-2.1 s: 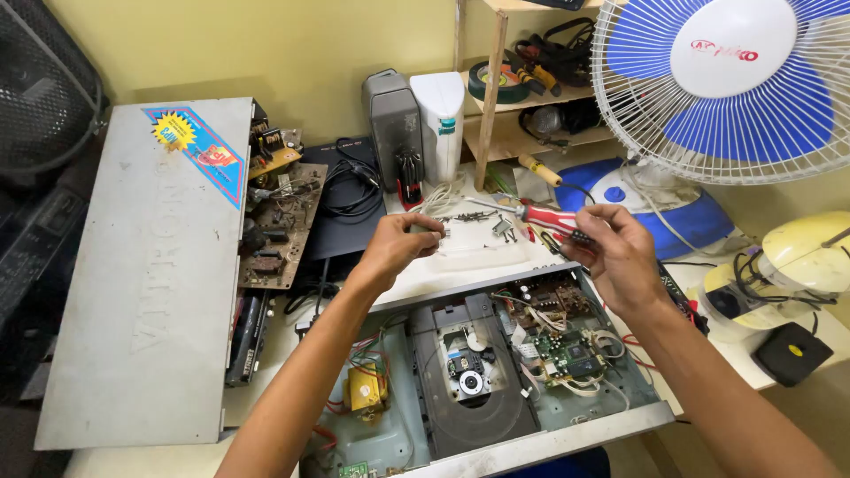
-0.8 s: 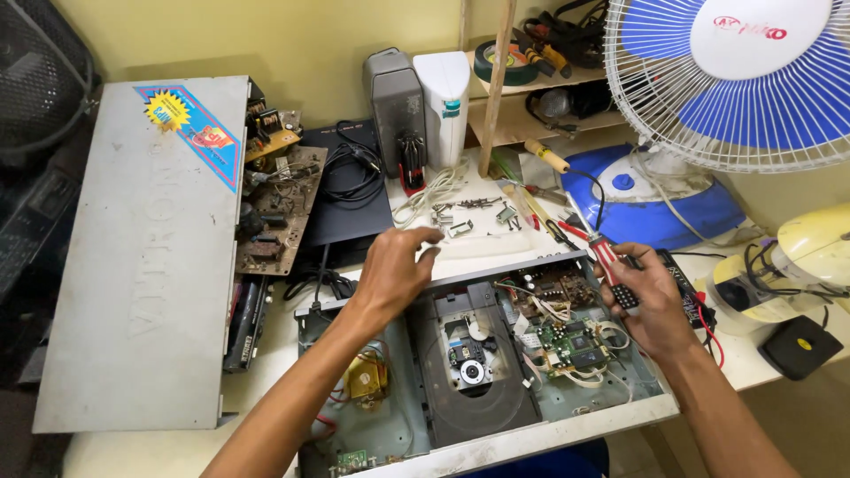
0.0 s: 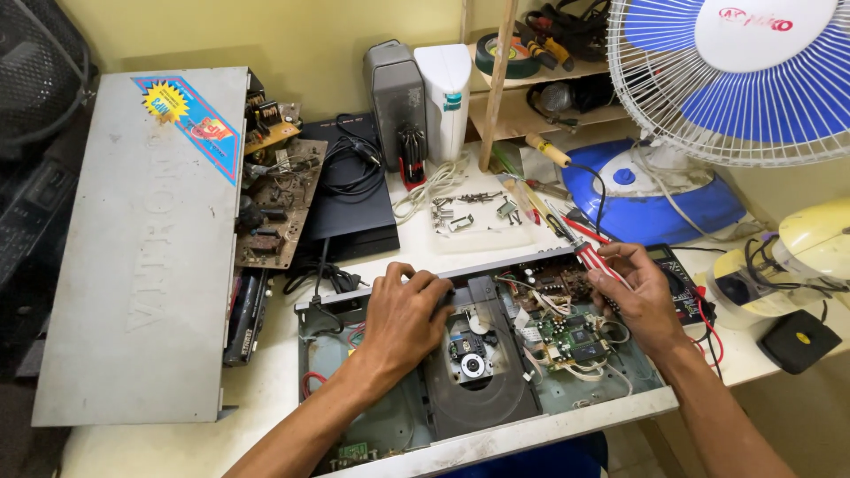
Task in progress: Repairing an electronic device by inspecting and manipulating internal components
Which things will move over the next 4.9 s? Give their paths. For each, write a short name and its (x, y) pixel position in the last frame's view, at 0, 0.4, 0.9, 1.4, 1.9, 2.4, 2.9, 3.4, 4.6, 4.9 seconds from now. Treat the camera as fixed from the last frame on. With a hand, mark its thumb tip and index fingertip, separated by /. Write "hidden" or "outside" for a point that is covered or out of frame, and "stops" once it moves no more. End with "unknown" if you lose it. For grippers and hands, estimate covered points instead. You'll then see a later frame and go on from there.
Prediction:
screwdriver with red and white handle: (592, 260) (593, 260) (595, 262) (594, 262) (593, 263) (599, 262) (632, 256) (637, 264) (626, 267) (626, 268)
left hand: (447, 309)/(448, 288) (439, 311)/(443, 281) (453, 309)/(452, 288) (453, 309)/(451, 288) (447, 309)/(450, 286) (449, 315)/(451, 290) (449, 313)/(453, 287) (448, 314)/(453, 287) (558, 382)/(564, 327) (559, 374)/(559, 330)
right hand: (593, 275)/(601, 252) (591, 275)/(601, 253) (592, 275)/(601, 254) (590, 276)/(600, 254) (588, 278)/(598, 256) (597, 274)/(605, 254) (634, 269)/(649, 255) (634, 278)/(653, 264) (621, 281)/(637, 267) (623, 281)/(636, 268)

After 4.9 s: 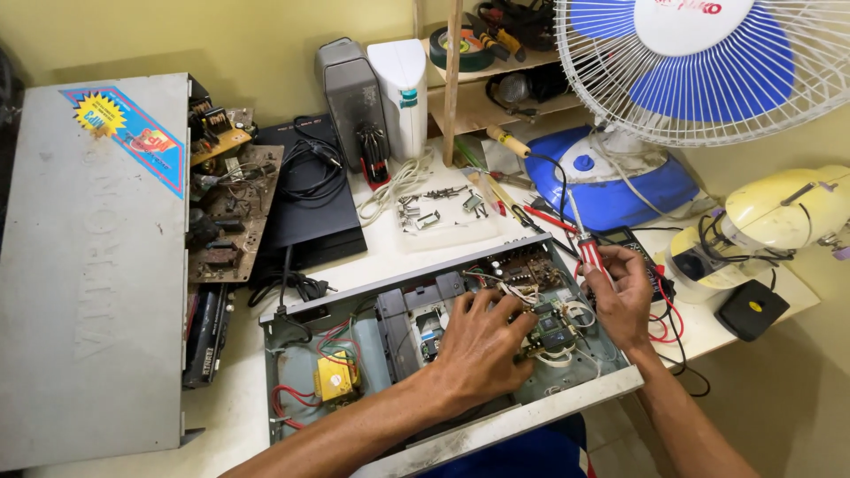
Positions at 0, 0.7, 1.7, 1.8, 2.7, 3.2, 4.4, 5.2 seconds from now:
screwdriver with red and white handle: (590, 254) (589, 252) (586, 253) (586, 253) (584, 270) (582, 280) stops
left hand: (532, 364)/(529, 320) (562, 363)/(551, 349) (551, 384)/(551, 375) (546, 390)/(548, 375) (528, 403)/(549, 371) (525, 393)/(542, 365) (526, 356)/(514, 351) (531, 355)/(513, 352)
right hand: (588, 266)/(600, 253) (585, 267)/(598, 251) (583, 268)/(597, 253) (581, 268)/(594, 251) (583, 283)/(568, 264) (566, 340)/(564, 316) (547, 356)/(540, 347) (541, 354)/(545, 351)

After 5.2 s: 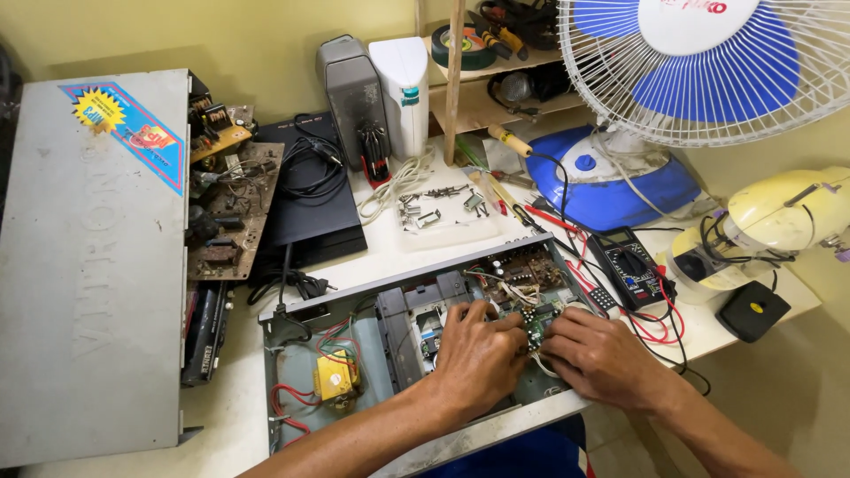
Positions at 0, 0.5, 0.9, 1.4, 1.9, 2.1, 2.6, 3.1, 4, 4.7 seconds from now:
left hand: (531, 353)/(514, 350) (527, 356)/(515, 348) (528, 359)/(515, 350) (526, 361)/(519, 322) (527, 359)/(514, 328) (525, 359)/(518, 326) (533, 361)/(511, 324) stops

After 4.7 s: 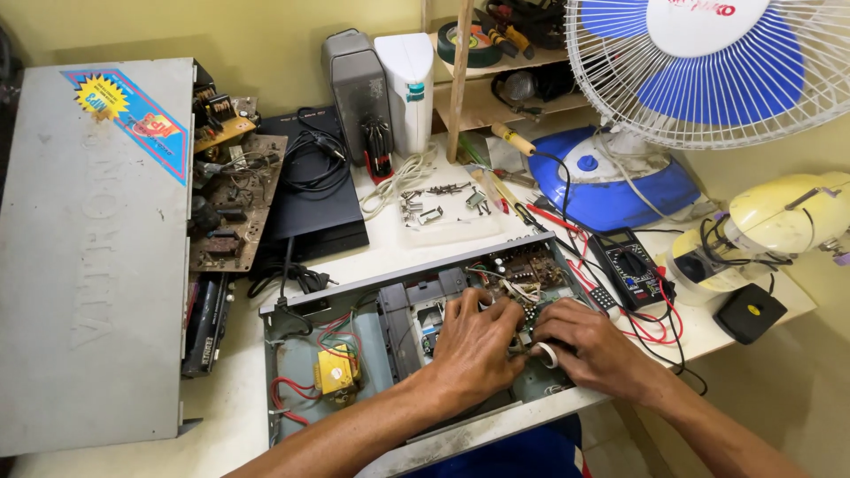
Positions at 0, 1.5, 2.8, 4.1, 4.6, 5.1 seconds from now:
right hand: (537, 345)/(534, 342) (580, 315)/(565, 279) (588, 338)/(575, 318) (576, 338)/(576, 325) (587, 326)/(584, 329) (588, 339)/(591, 330)

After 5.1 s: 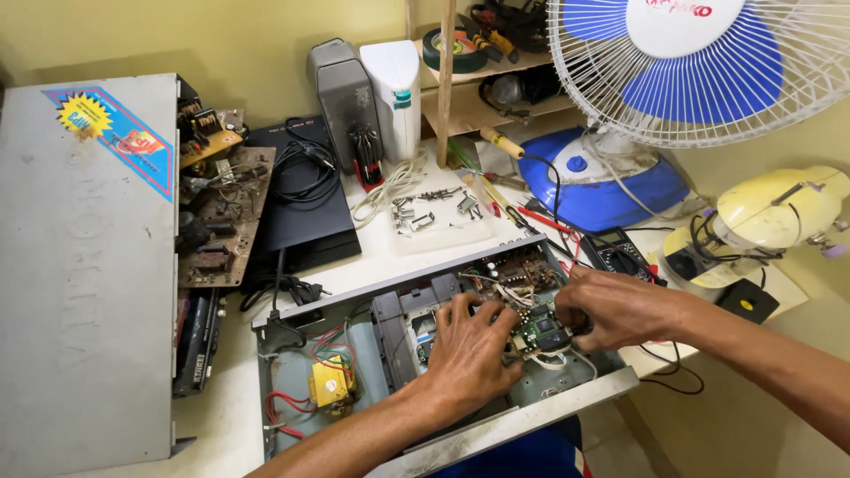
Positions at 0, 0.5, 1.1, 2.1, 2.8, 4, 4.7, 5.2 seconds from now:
left hand: (520, 367)/(511, 323) (520, 368)/(514, 323) (520, 369)/(510, 325) (522, 368)/(512, 322) (520, 367)/(509, 322) (508, 339)/(499, 278) (503, 332)/(500, 294) (489, 330)/(486, 263)
right hand: (582, 341)/(584, 331) (575, 332)/(588, 327) (573, 335)/(583, 333) (575, 333)/(577, 331) (580, 337)/(579, 333) (545, 290)/(543, 285) (524, 286)/(523, 281) (530, 278)/(523, 276)

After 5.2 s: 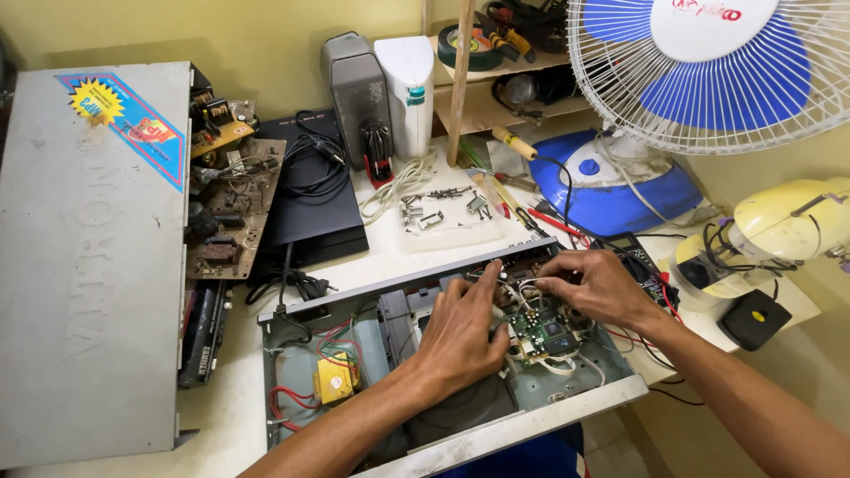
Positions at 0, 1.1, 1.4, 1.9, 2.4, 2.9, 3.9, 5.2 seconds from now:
left hand: (498, 332)/(498, 264) (495, 328)/(492, 306) (496, 325)/(496, 306) (496, 327)/(498, 300) (498, 326)/(499, 298) (497, 326)/(501, 302) (495, 329)/(511, 313) (497, 330)/(492, 321)
right hand: (541, 281)/(533, 279) (506, 283)/(510, 284) (507, 286)/(512, 288) (509, 284)/(516, 291) (517, 294)/(522, 291) (532, 284)/(524, 270) (540, 304)/(539, 302) (516, 294)/(522, 301)

